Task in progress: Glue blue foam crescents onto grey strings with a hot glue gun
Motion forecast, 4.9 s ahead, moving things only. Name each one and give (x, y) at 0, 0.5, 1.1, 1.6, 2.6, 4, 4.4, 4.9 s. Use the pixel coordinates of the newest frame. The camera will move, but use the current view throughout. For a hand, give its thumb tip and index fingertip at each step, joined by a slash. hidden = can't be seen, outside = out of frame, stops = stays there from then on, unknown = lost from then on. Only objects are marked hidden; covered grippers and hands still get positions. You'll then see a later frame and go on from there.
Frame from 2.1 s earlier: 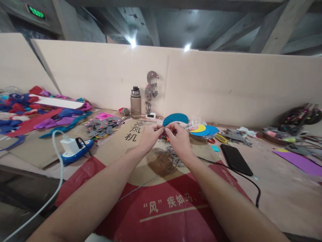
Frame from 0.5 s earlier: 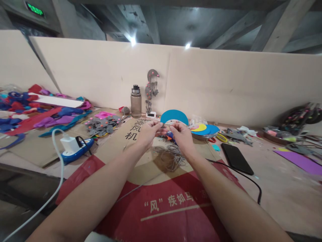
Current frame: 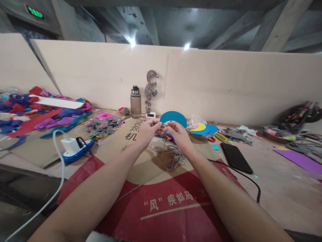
blue foam crescent: (174, 116) (178, 118) (163, 113) (154, 111) (151, 109) (145, 109) (144, 108) (142, 108)
dark blue hot glue gun: (170, 136) (170, 136) (170, 136) (170, 136) (177, 119) (166, 120) (167, 120) (171, 121)
left hand: (163, 123)/(163, 125) (167, 126)/(166, 129) (170, 128)/(169, 132) (163, 123)/(161, 125) (157, 122)/(157, 123) (155, 120)/(154, 122) (154, 119)/(154, 122) (152, 119)/(152, 121)
right hand: (167, 128)/(167, 126) (169, 125)/(169, 127) (169, 126)/(170, 129) (165, 131)/(166, 131) (179, 128)/(181, 123) (169, 129)/(168, 123) (169, 129)/(168, 122) (172, 130)/(172, 127)

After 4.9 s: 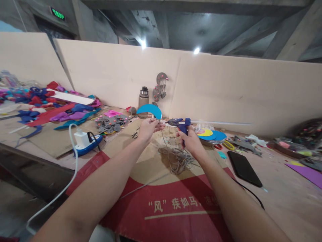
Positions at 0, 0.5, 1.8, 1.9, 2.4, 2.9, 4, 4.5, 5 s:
blue foam crescent: (151, 109) (162, 110) (167, 113) (169, 113) (175, 118) (180, 117) (184, 123) (176, 110) (174, 111)
dark blue hot glue gun: (182, 124) (177, 139) (177, 139) (177, 139) (177, 139) (177, 139) (177, 139) (177, 139) (176, 133)
left hand: (160, 120)/(160, 122) (165, 125)/(165, 125) (174, 128)/(172, 130) (175, 129)/(172, 130) (174, 133)/(174, 132) (172, 130)/(170, 131) (173, 129)/(172, 131) (163, 121)/(165, 122) (162, 120)/(163, 121)
right hand: (179, 133)/(179, 130) (174, 132)/(176, 131) (175, 127)/(176, 130) (175, 127)/(176, 131) (176, 129)/(174, 132) (175, 130)/(174, 132) (177, 130)/(174, 133) (173, 133)/(170, 140) (176, 140)/(177, 136)

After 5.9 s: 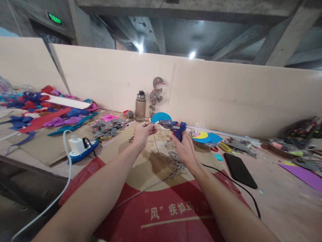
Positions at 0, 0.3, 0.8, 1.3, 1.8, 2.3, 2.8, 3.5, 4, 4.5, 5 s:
blue foam crescent: (161, 116) (166, 118) (166, 119) (164, 117) (169, 118) (171, 119) (172, 120) (175, 123) (177, 125) stops
dark blue hot glue gun: (177, 128) (178, 130) (177, 131) (177, 131) (170, 137) (173, 143) (172, 145) stops
left hand: (155, 124)/(154, 125) (160, 126)/(159, 128) (160, 126)/(159, 129) (157, 124)/(157, 126) (161, 126)/(160, 127) (162, 127)/(161, 128) (162, 127)/(161, 128) (165, 129)/(164, 130) (167, 131)/(166, 131) (167, 131)/(166, 132) (167, 132)/(166, 134)
right hand: (173, 134)/(174, 128) (173, 135)/(174, 127) (173, 135)/(173, 130) (174, 135)/(174, 128) (169, 140)/(170, 143) (173, 141)/(173, 141) (170, 140)/(170, 140) (167, 142)/(170, 131) (166, 134)/(170, 131) (171, 132)/(171, 134) (170, 131)/(170, 134)

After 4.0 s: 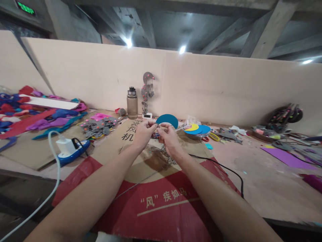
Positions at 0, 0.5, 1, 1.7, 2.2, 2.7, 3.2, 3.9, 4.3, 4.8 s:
blue foam crescent: (168, 119) (168, 119) (169, 120) (171, 119) (173, 119) (156, 119) (157, 114) (158, 114) (158, 114) (138, 104)
left hand: (158, 125)/(158, 125) (159, 126)/(158, 127) (159, 126)/(158, 128) (161, 127)/(159, 128) (160, 128)/(160, 129) (165, 132)/(163, 133) (164, 130)/(163, 133) (165, 129)/(164, 131) (162, 129)/(163, 130) (145, 116)/(145, 117)
right hand: (157, 128)/(161, 126) (162, 126)/(163, 128) (161, 125)/(162, 128) (163, 125)/(163, 127) (163, 126)/(164, 128) (162, 128)/(162, 126) (164, 127)/(163, 127) (165, 128)/(166, 130) (165, 129)/(165, 131) (166, 130)/(164, 139)

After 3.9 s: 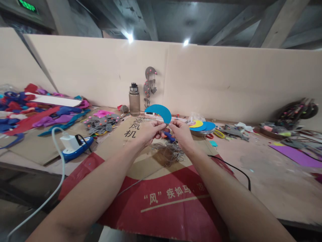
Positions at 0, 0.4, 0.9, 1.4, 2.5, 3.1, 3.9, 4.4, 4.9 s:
blue foam crescent: (160, 110) (160, 110) (140, 100) (149, 102) (145, 103) stops
dark blue hot glue gun: (169, 136) (169, 136) (163, 133) (165, 130) (171, 116) (169, 117) (169, 117) (170, 117) (169, 122)
left hand: (168, 125)/(167, 128) (165, 126)/(166, 127) (148, 112)/(148, 113) (155, 115)/(155, 117) (153, 116)/(152, 120) (154, 117)/(153, 121) (154, 116)/(152, 120) stops
right hand: (168, 124)/(169, 126) (168, 126)/(168, 128) (169, 126)/(167, 136) (167, 136)/(168, 135) (169, 124)/(173, 114) (168, 126)/(172, 113) (169, 125)/(174, 113) (169, 125)/(175, 113) (170, 129)/(170, 126)

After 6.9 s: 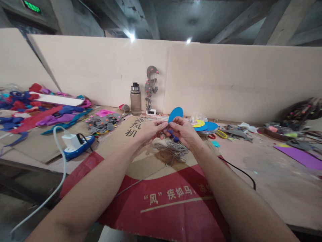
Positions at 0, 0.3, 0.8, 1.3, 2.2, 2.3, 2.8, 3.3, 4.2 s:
blue foam crescent: (176, 113) (179, 114) (179, 115) (171, 110) (166, 108) (165, 108) (151, 104) (161, 108) (161, 109)
dark blue hot glue gun: (174, 135) (174, 135) (174, 135) (174, 135) (169, 127) (174, 122) (173, 119) (168, 119) (168, 119)
left hand: (171, 125)/(170, 128) (169, 125)/(168, 129) (168, 124)/(166, 126) (162, 119)/(162, 122) (156, 115)/(156, 117) (156, 115)/(155, 118) (144, 113)/(145, 114) (154, 116)/(154, 119) (155, 117)/(155, 120)
right hand: (169, 123)/(173, 123) (169, 122)/(172, 124) (169, 122)/(170, 124) (164, 128)/(167, 131) (173, 135)/(175, 130) (175, 132)/(178, 126) (171, 127)/(173, 123) (166, 126)/(167, 124) (166, 126)/(167, 122)

